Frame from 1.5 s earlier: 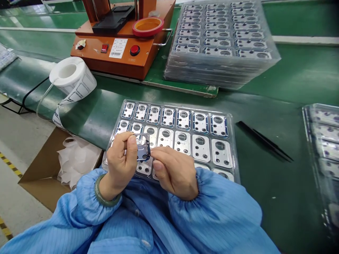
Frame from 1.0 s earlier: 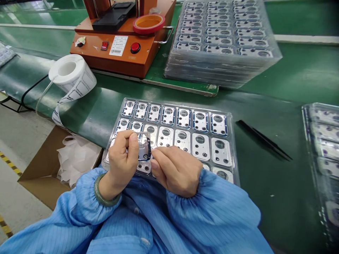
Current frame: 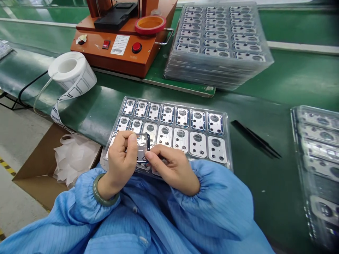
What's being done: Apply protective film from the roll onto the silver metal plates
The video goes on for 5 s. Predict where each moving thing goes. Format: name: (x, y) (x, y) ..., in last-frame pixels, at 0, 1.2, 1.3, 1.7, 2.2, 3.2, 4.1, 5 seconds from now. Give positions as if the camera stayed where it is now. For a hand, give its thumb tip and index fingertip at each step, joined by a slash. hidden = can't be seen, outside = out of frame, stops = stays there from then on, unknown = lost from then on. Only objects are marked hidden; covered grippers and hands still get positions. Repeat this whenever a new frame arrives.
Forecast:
silver metal plate: (142, 147) (155, 164) (156, 164) (151, 159) (148, 161) (146, 162) (139, 145) (150, 130)
left hand: (133, 136)/(137, 140) (152, 148)/(153, 153) (151, 148)/(153, 153) (144, 145)/(148, 149) (147, 147)/(146, 154) (135, 154)/(139, 155) (130, 134)/(130, 139) (107, 126)/(111, 126)
right hand: (147, 153)/(150, 165) (156, 144)/(157, 157) (156, 145)/(157, 157) (151, 150)/(155, 159) (147, 153)/(157, 166) (146, 155)/(158, 167) (149, 157)/(149, 159) (153, 137)/(157, 146)

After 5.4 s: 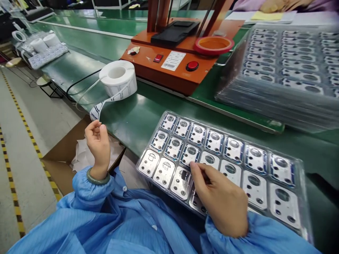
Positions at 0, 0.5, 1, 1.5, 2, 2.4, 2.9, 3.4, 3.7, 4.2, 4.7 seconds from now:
dark-edged protective film piece: hidden hidden (102, 105) (116, 97) (179, 145) (207, 165) (213, 169) (230, 177) (216, 171) (213, 169) (213, 169)
left hand: (102, 126)/(98, 122) (103, 103)/(102, 100) (93, 92)/(95, 96) (113, 107)/(109, 101) (172, 147)/(166, 143) (199, 167)/(191, 160) (202, 167)/(196, 162) (219, 176)/(217, 174) (205, 169)/(205, 169) stops
right hand: (195, 164)/(193, 167) (194, 163)/(193, 168) (194, 164)/(192, 167) (196, 166)/(193, 168) (211, 175)/(200, 171) (216, 178)/(209, 179) (224, 185)/(218, 188) (242, 189)/(235, 193) (226, 181)/(221, 187) (222, 180)/(216, 185) (222, 179)/(215, 184)

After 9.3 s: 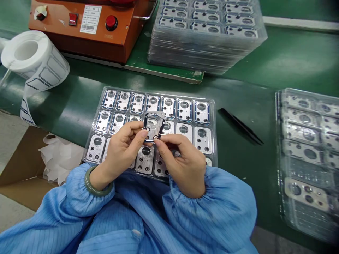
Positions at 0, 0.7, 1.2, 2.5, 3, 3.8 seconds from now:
silver metal plate: (153, 128) (145, 135) (142, 138) (137, 137) (147, 147) (153, 163)
dark-edged protective film piece: (153, 128) (145, 135) (142, 138) (137, 137) (147, 147) (153, 163)
left hand: (147, 132)/(147, 127) (137, 129)/(142, 131) (131, 128)/(137, 131) (126, 126)/(131, 125) (138, 134)/(143, 135) (152, 148)/(152, 155)
right hand: (157, 140)/(158, 142) (152, 146)/(151, 148) (150, 149)/(148, 151) (153, 147)/(148, 145) (153, 149)/(155, 160) (156, 147)/(157, 159)

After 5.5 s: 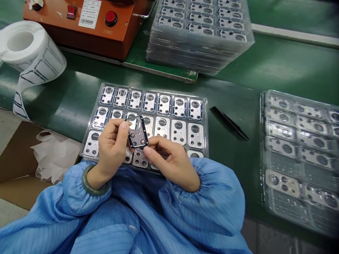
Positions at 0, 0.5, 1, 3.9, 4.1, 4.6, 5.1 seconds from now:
silver metal plate: (138, 132) (140, 132) (151, 126) (159, 125) stops
white roll of protective film: (30, 51) (30, 51) (30, 51) (45, 54) (45, 55) (41, 56) (41, 56)
dark-edged protective film piece: (138, 132) (140, 132) (151, 126) (159, 125) stops
dark-edged protective film piece: hidden hidden hidden outside outside (59, 118) (149, 135)
left hand: (127, 123)/(129, 128) (130, 123)/(132, 128) (120, 130)/(126, 123) outside outside (54, 124)/(38, 113) (137, 142)/(142, 120)
right hand: (144, 147)/(145, 150) (149, 146)/(145, 146) (153, 129)/(154, 137) (145, 131)/(152, 133) (143, 132)/(150, 134) (142, 137)/(145, 139) (157, 145)/(155, 148)

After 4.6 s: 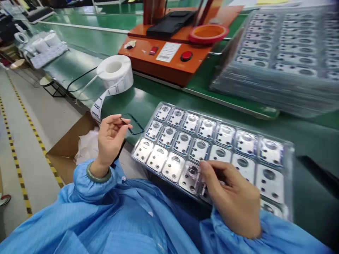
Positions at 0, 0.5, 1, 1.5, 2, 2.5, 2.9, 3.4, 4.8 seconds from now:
dark-edged protective film piece: (132, 124) (215, 165) (248, 169) (234, 166) (228, 164) stops
left hand: (128, 127)/(122, 117) (198, 167)/(215, 148) (217, 168)/(220, 155) (220, 164)/(217, 166) (218, 163)/(216, 164) (218, 163)/(216, 164) (218, 163)/(216, 164) (218, 163)/(216, 164) (214, 164)/(213, 163)
right hand: (202, 164)/(201, 166) (222, 178)/(218, 181) (249, 183)/(245, 187) (243, 176)/(237, 180) (237, 172)/(232, 178) (238, 171)/(234, 178) (238, 171)/(234, 179) (237, 171)/(234, 179) (236, 176)/(229, 179)

